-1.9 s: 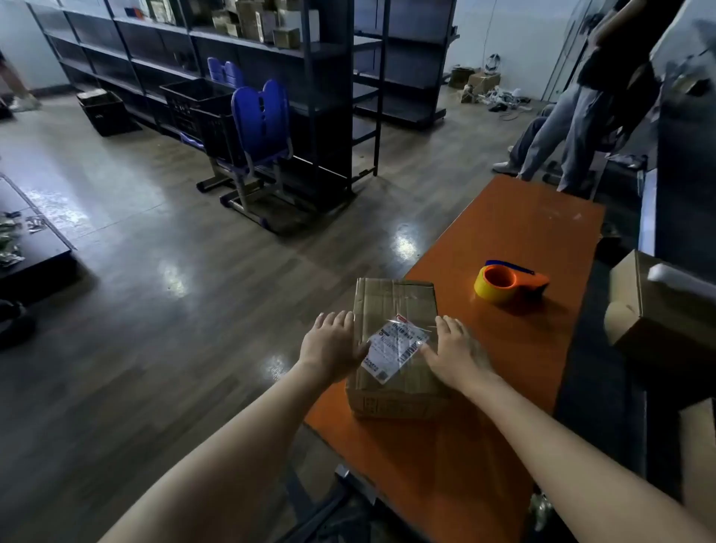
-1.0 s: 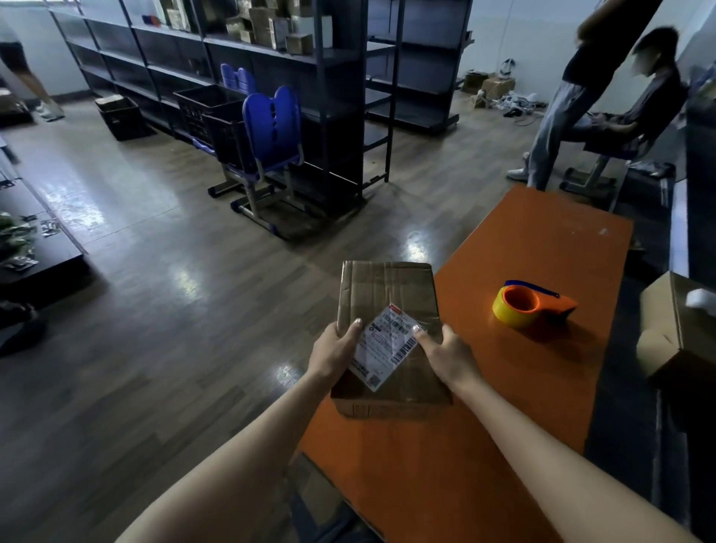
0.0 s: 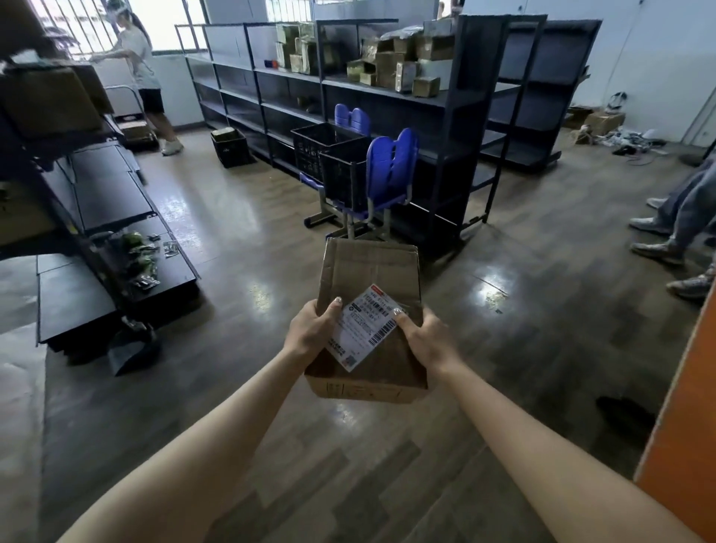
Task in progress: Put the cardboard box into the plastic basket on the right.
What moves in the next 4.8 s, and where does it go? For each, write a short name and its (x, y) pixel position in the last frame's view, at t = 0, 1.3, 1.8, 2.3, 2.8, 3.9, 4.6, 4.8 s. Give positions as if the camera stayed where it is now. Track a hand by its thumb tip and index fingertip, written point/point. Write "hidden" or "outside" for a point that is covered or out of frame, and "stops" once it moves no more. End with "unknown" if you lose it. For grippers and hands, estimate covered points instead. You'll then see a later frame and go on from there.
flat cardboard box with diagonal label: (369, 319) (322, 189) (323, 166) (332, 150) (346, 141) (361, 115) (368, 145) (367, 158)
left hand: (340, 297)/(338, 315) (299, 155)/(300, 165) (303, 134)/(304, 143) (313, 119)/(314, 127) (327, 108)/(327, 115) (332, 89)/(338, 95) (344, 112)/(349, 117) (347, 127)/(349, 132)
right hand: (392, 307)/(406, 310) (323, 157)/(335, 161) (321, 135)/(328, 140) (330, 121)/(336, 127) (340, 113)/(349, 119) (347, 86)/(349, 88) (358, 114)/(362, 124) (359, 129)/(362, 135)

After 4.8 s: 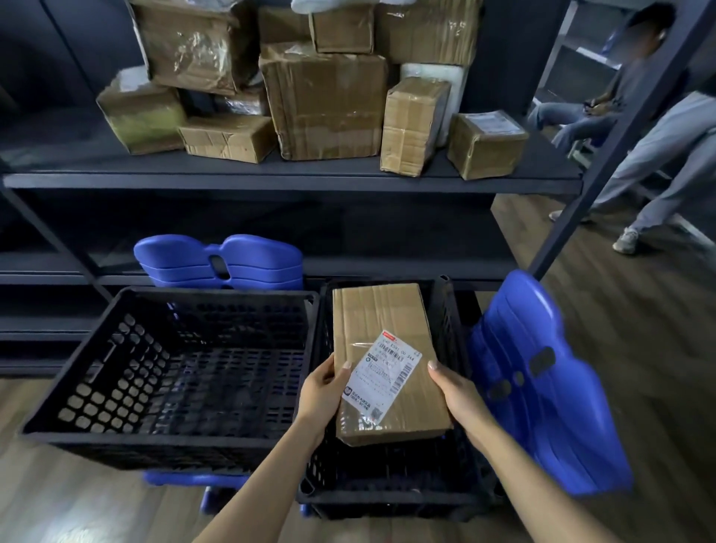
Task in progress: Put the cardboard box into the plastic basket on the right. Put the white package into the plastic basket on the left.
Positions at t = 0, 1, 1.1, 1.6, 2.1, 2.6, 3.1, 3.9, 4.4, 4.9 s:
flat cardboard box with diagonal label: (387, 363) (372, 360) (372, 360) (369, 364) (365, 362) (367, 355) stops
white plastic mailer package: (341, 3) (341, 3) (341, 3) (341, 3) (341, 3) (341, 3) (341, 3) outside stops
left hand: (350, 362)/(344, 357) (358, 377)/(340, 364) (358, 378)/(342, 370) (359, 378)/(348, 367) (365, 388)/(352, 367) (365, 354)/(352, 330) (368, 220)/(347, 190) outside/(285, 24) outside/(314, 12) (304, 16)/(310, 8)
right hand: (428, 362)/(422, 359) (389, 374)/(396, 366) (385, 376)/(390, 367) (382, 379)/(385, 368) (373, 389)/(381, 385) (383, 342)/(389, 316) (401, 208)/(410, 180) outside/(419, 7) outside/(384, 3) (384, 22)/(405, 11)

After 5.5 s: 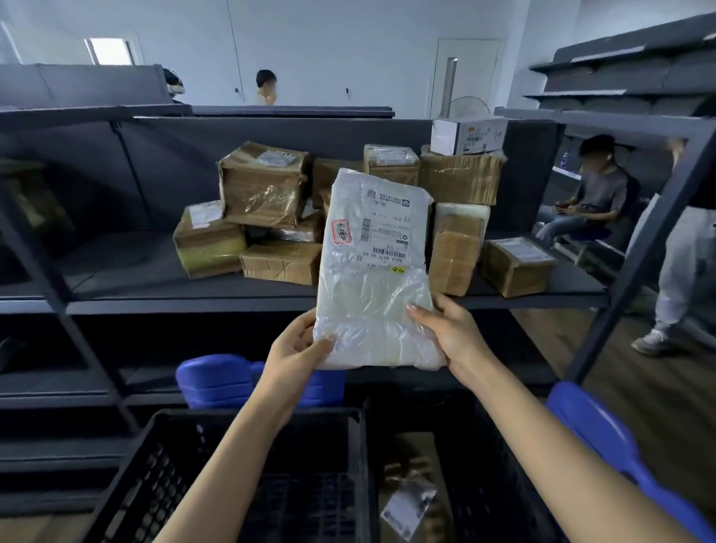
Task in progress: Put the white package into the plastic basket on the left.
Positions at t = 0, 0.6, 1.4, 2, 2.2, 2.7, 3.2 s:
white plastic mailer package: (375, 272) (288, 388) (291, 386) (281, 379) (276, 352) (285, 359) (291, 380)
left hand: (339, 340)/(335, 314) (232, 397)/(245, 388) (209, 370)/(156, 318) (261, 360)/(244, 379) (233, 347)/(240, 366) (227, 367)/(236, 359) (241, 380)/(246, 373)
right hand: (407, 307)/(407, 294) (308, 406)/(307, 392) (299, 374)/(294, 363) (268, 340)/(257, 309) (301, 341)/(336, 299) (318, 357)/(316, 356) (324, 377)/(321, 370)

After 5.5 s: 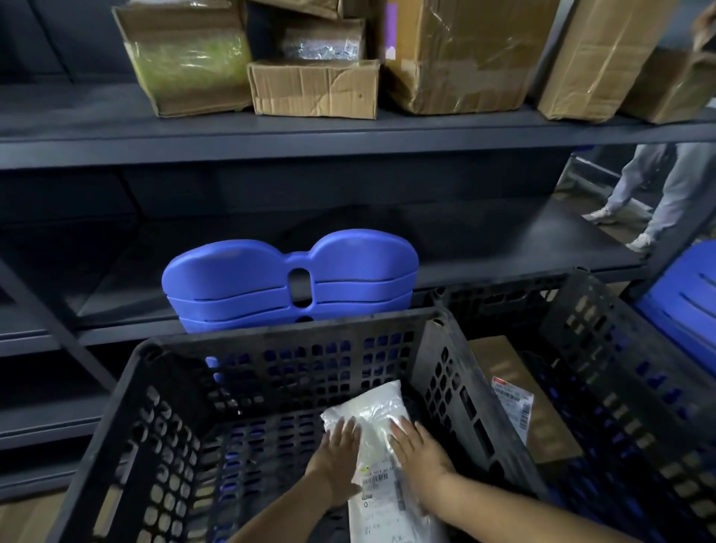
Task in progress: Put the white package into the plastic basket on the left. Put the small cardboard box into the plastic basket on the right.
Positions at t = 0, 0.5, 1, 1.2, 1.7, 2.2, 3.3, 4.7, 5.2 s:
white plastic mailer package: (378, 465) (381, 460) (385, 455) (383, 459) (391, 475) (399, 485) (410, 463) stops

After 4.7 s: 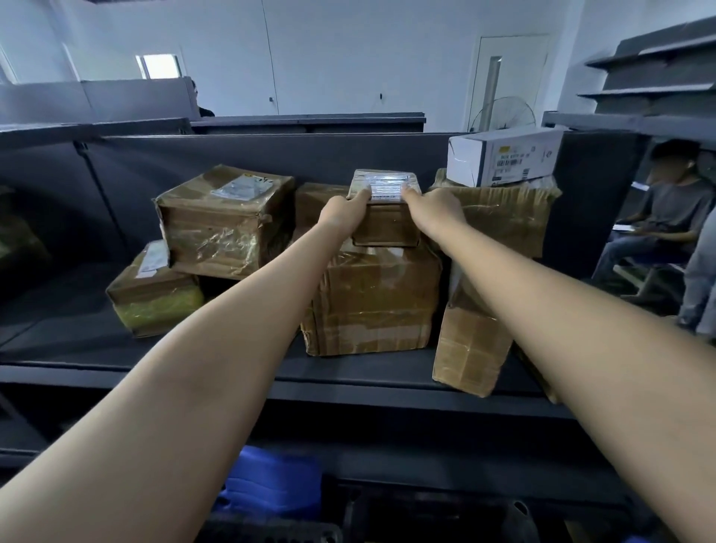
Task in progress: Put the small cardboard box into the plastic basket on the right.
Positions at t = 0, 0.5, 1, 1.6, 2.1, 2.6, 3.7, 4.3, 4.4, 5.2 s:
small cardboard box with large label: (385, 206) (381, 207) (308, 329) outside outside outside outside outside outside outside
left hand: (369, 184)/(355, 207) (359, 198)/(361, 216) (282, 360)/(277, 321) outside outside outside outside outside outside outside
right hand: (404, 185)/(416, 204) (405, 200)/(402, 206) (357, 339)/(371, 298) outside outside outside outside outside outside outside

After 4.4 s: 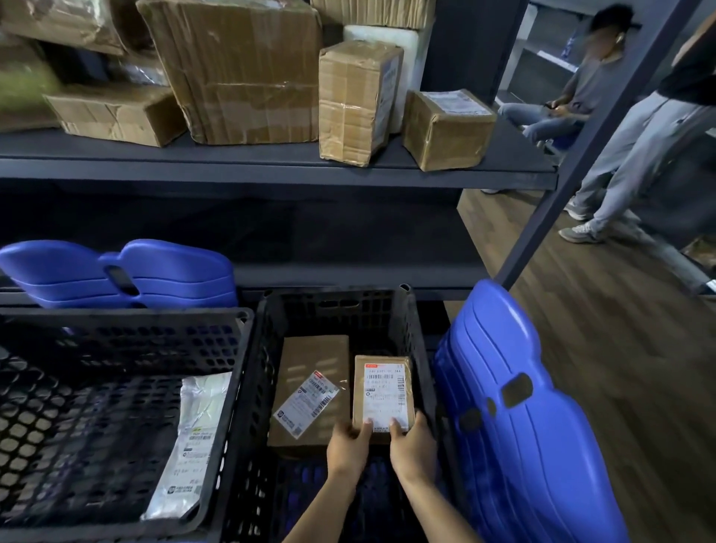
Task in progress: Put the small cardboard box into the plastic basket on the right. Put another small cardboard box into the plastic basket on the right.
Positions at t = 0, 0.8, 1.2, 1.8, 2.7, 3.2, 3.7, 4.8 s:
small cardboard box with large label: (384, 394) (381, 385) (377, 382) (375, 382) (374, 363) stops
left hand: (370, 420)/(360, 429) (376, 418)/(370, 404) (382, 405)/(376, 399) (370, 426)/(364, 398) (371, 412)/(372, 382) (342, 360)/(336, 315) (297, 217)/(272, 161) (341, 50)/(328, 79)
right hand: (394, 418)/(407, 413) (386, 407)/(394, 399) (381, 396)/(391, 389) (386, 425)/(391, 401) (394, 403)/(387, 383) (397, 350)/(389, 303) (377, 203)/(391, 157) (369, 45)/(379, 71)

